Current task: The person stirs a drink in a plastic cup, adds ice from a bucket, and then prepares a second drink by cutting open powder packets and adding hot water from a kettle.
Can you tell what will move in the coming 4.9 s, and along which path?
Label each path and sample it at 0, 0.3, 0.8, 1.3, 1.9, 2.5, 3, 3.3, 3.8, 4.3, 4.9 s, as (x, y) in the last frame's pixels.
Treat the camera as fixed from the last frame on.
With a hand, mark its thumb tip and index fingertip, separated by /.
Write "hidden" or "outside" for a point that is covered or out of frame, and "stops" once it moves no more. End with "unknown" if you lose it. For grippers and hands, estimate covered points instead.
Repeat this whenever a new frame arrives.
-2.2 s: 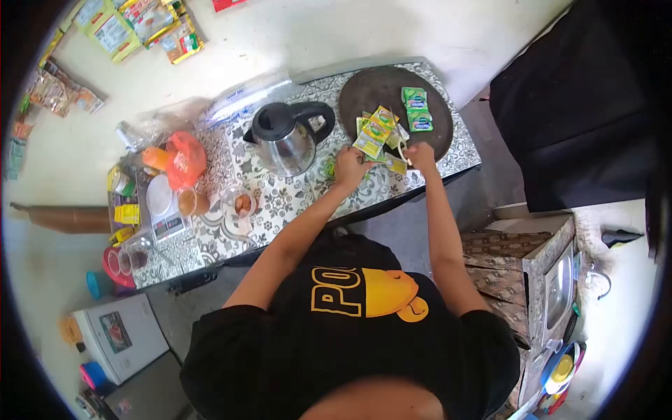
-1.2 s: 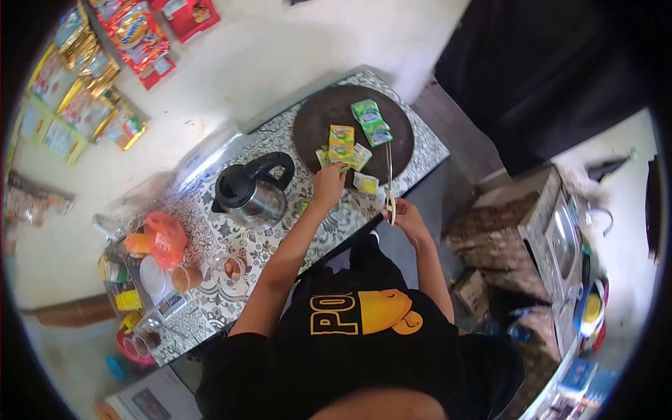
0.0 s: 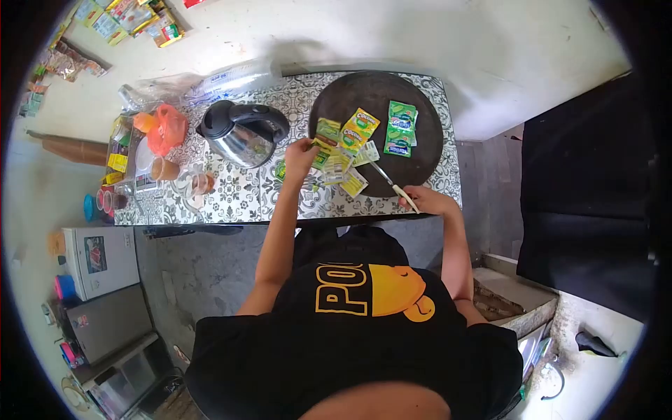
white-handled scissors: (393, 185) (362, 180) (348, 172) (359, 163) (355, 185) (379, 148) (372, 152) stops
green and yellow powder sachet: (323, 156) (313, 182) (306, 186) (309, 172) (314, 167) (303, 166) (207, 201) (177, 204) (170, 175) (170, 174) (175, 173)
green and yellow powder sachet: (328, 132) (324, 146) (321, 149) (328, 135) stops
left hand: (319, 147)/(317, 143) (316, 166)/(320, 166) (311, 170)/(316, 170) (313, 161)/(318, 163) (325, 160)/(327, 155) (307, 160)/(313, 161) (220, 194)/(224, 193) (174, 201)/(183, 203) (163, 185)/(165, 171) (169, 184)/(170, 173) (174, 189)/(173, 175)
right hand: (397, 202)/(400, 202) (367, 192)/(368, 197) (353, 182)/(353, 183) (361, 182)/(363, 182) (347, 196)/(348, 192) (374, 165)/(380, 164) (358, 155)/(367, 150) (203, 199)/(199, 202) (187, 174)/(189, 164) stops

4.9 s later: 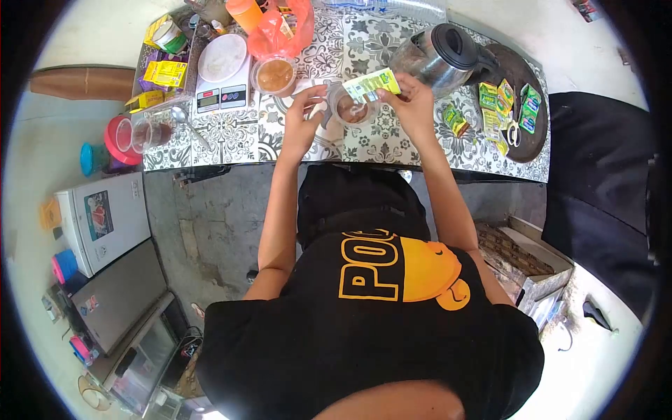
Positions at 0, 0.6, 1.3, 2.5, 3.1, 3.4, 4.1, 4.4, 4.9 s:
steel electric kettle: (440, 59) (440, 59) (440, 59) (438, 62) (458, 77) (454, 74) (459, 63) (464, 61) (470, 61)
plastic cup with iced brown drink: (353, 106) (356, 106) (390, 127) (391, 145) (391, 150) (397, 143) (401, 132) (403, 131) (405, 125)
green and yellow powder sachet: (372, 86) (400, 95) (506, 131) (509, 138) stops
left hand: (325, 110)/(324, 88) (369, 122)/(355, 88) (406, 143)/(400, 108) (423, 156)/(390, 124) (419, 156)/(393, 126) (422, 154)/(398, 122) (434, 139)/(403, 107) (430, 137)/(405, 109) (432, 136)/(409, 105)
right hand: (378, 91)/(381, 80) (408, 104)/(401, 98) (505, 134)/(502, 126) (479, 47)/(464, 47) (489, 66)/(484, 44) (466, 101)/(470, 71) (467, 103)/(472, 70) (470, 98)/(477, 70) (478, 93)/(484, 64)

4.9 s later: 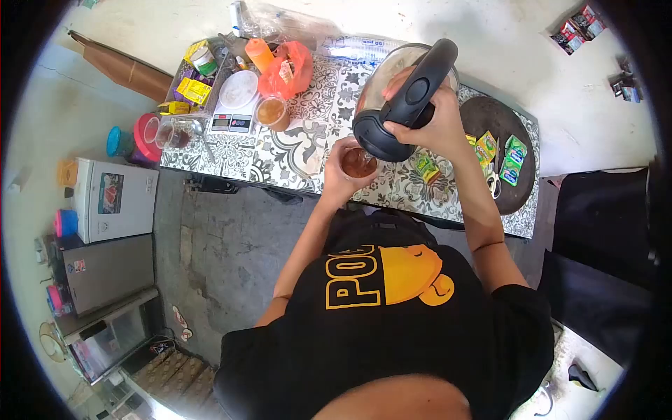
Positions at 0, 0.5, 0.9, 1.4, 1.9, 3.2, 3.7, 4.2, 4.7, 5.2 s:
steel electric kettle: (402, 101) (415, 101) (417, 104) (420, 102) (417, 106) (393, 125) (389, 126) (379, 123) (380, 108) (402, 109)
plastic cup with iced brown drink: (358, 162) (360, 158) (353, 150) (362, 155) (363, 153) (294, 100) (256, 143) stops
left hand: (379, 172)/(360, 144) (378, 173)/(365, 142) (372, 166)/(359, 133) (382, 169)/(368, 140) (381, 170)/(366, 139) (304, 107)/(293, 66) (278, 145)/(249, 126) (267, 138)/(237, 131) (287, 176)/(249, 159) (335, 53)/(336, 50)
right hand: (395, 125)/(396, 98) (402, 119)/(406, 94) (417, 95)/(422, 80) (396, 124)/(406, 95) (395, 129)/(403, 104) (421, 97)/(420, 97) (426, 96)/(420, 97) (422, 99)/(415, 98) (421, 86)/(414, 92) (442, 93)/(437, 100)

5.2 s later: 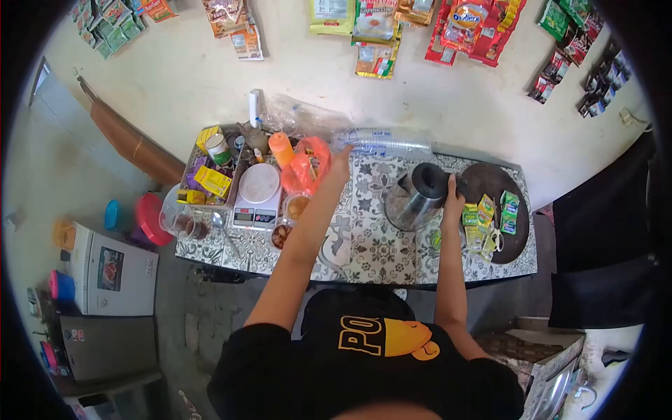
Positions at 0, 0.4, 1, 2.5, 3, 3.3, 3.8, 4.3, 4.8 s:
plastic sleeve of stacked cups: (382, 142) (386, 142) (376, 90) (366, 125) (376, 137) (381, 149) (378, 152) (380, 148) (383, 139)
left hand: (352, 147)/(350, 143) (344, 126)/(339, 134) (387, 98)/(359, 79) (372, 144)/(346, 121) (386, 157)/(356, 128) (388, 162)/(360, 135) (383, 172)/(358, 142) (394, 159)/(368, 132) (384, 160)/(366, 129)
right hand: (452, 176)/(446, 182) (464, 183)/(473, 179) (366, 54)/(390, 0) (392, 125)/(395, 102) (423, 129)/(424, 122) (411, 170)/(402, 161) (397, 134)/(402, 111) (394, 137)/(399, 117) (420, 118)/(413, 102)

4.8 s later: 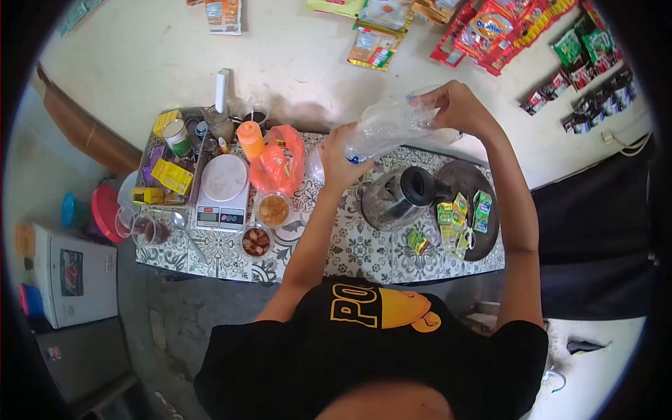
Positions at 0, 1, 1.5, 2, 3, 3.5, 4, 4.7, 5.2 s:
white-handled scissors: (467, 235) (467, 235) (467, 235) (467, 235) (507, 242) (493, 234) (474, 231) stops
plastic sleeve of stacked cups: (370, 136) (350, 120) (386, 148) stops
clear plastic cup: (433, 113) (419, 255) (390, 246) (395, 247) stops
green and yellow powder sachet: (462, 241) (462, 241) (462, 241) (462, 241) (470, 228) (469, 231) (462, 242) (426, 235) (414, 237)
left hand: (372, 161)/(356, 126) (385, 122)/(349, 73) (391, 144)/(383, 104) (395, 213)/(391, 207) (470, 229)/(467, 222) (469, 240)/(464, 234) (458, 246)/(452, 245) (361, 265)/(360, 256) (380, 254)/(372, 236)
right hand: (425, 126)/(417, 105) (408, 285)/(413, 241) (378, 259)/(397, 237) (466, 257)/(473, 251) (502, 247)/(502, 245) (494, 244)/(493, 242) (479, 238)/(485, 231) (432, 239)/(430, 231) (422, 241)/(421, 233)

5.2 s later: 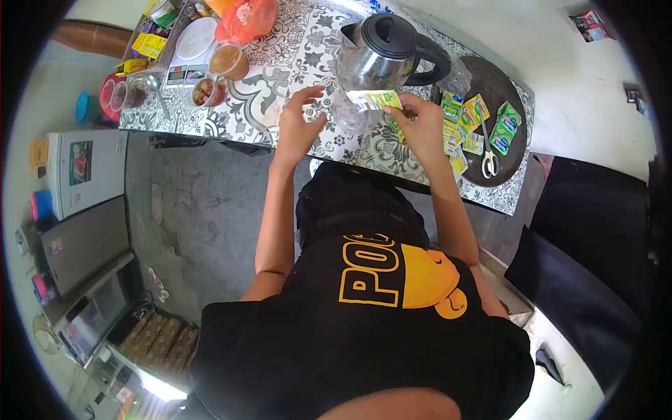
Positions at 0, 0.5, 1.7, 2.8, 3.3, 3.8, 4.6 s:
clear plastic cup: (353, 112) (360, 120) (325, 107) (344, 114) (348, 119) stops
green and yellow powder sachet: (375, 100) (412, 102) (423, 115) (422, 118) (465, 153) (461, 159) (461, 159)
green and blue sachet strip: (505, 128) (505, 128) (505, 128) (505, 128) (505, 128) (505, 128) (516, 116)
left hand: (326, 113)/(320, 88) (356, 136)/(352, 100) (341, 112)/(306, 95) (345, 132)/(328, 109) (329, 149)/(314, 120) (434, 168)/(440, 157) (523, 122)/(515, 114)
right hand: (387, 109)/(391, 100) (412, 119)/(408, 117) (426, 132)/(419, 126) (424, 130)/(419, 126) (468, 162)/(464, 153) (472, 160)/(470, 152) (509, 150)/(518, 144)

